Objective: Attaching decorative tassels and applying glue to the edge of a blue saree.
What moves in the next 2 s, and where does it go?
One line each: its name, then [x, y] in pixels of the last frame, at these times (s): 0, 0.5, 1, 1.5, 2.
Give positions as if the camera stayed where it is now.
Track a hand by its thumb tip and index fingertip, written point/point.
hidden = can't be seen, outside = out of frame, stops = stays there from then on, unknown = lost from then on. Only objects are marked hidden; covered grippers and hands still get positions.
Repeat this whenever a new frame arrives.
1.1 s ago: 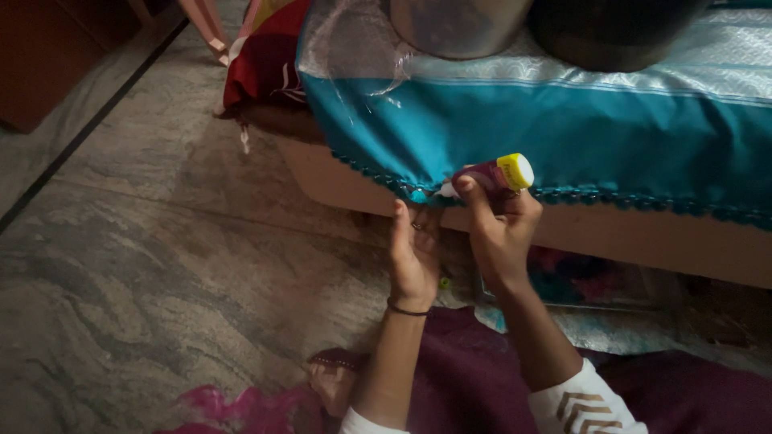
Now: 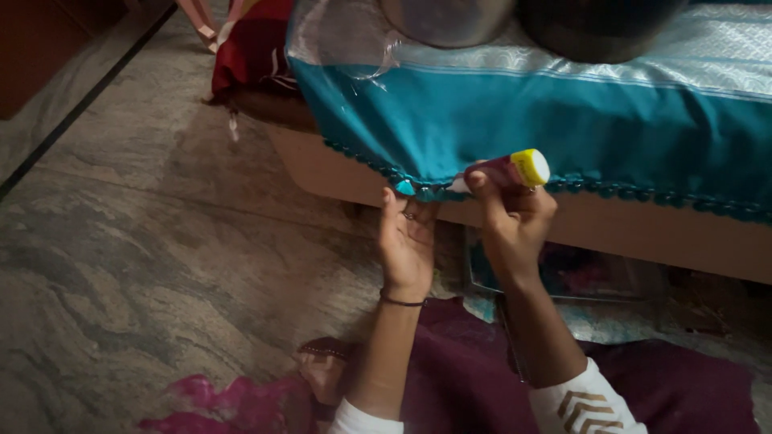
maroon glue bottle with yellow end: [503, 172] [511, 178] [505, 174] [500, 176] [526, 174]
left hand: [382, 195]/[416, 171] [371, 194]/[413, 172] [375, 198]/[435, 170] stops
right hand: [478, 173]/[479, 168] [478, 179]/[479, 171] [481, 179]/[479, 171] [475, 180]/[475, 172] [499, 177]/[496, 170]

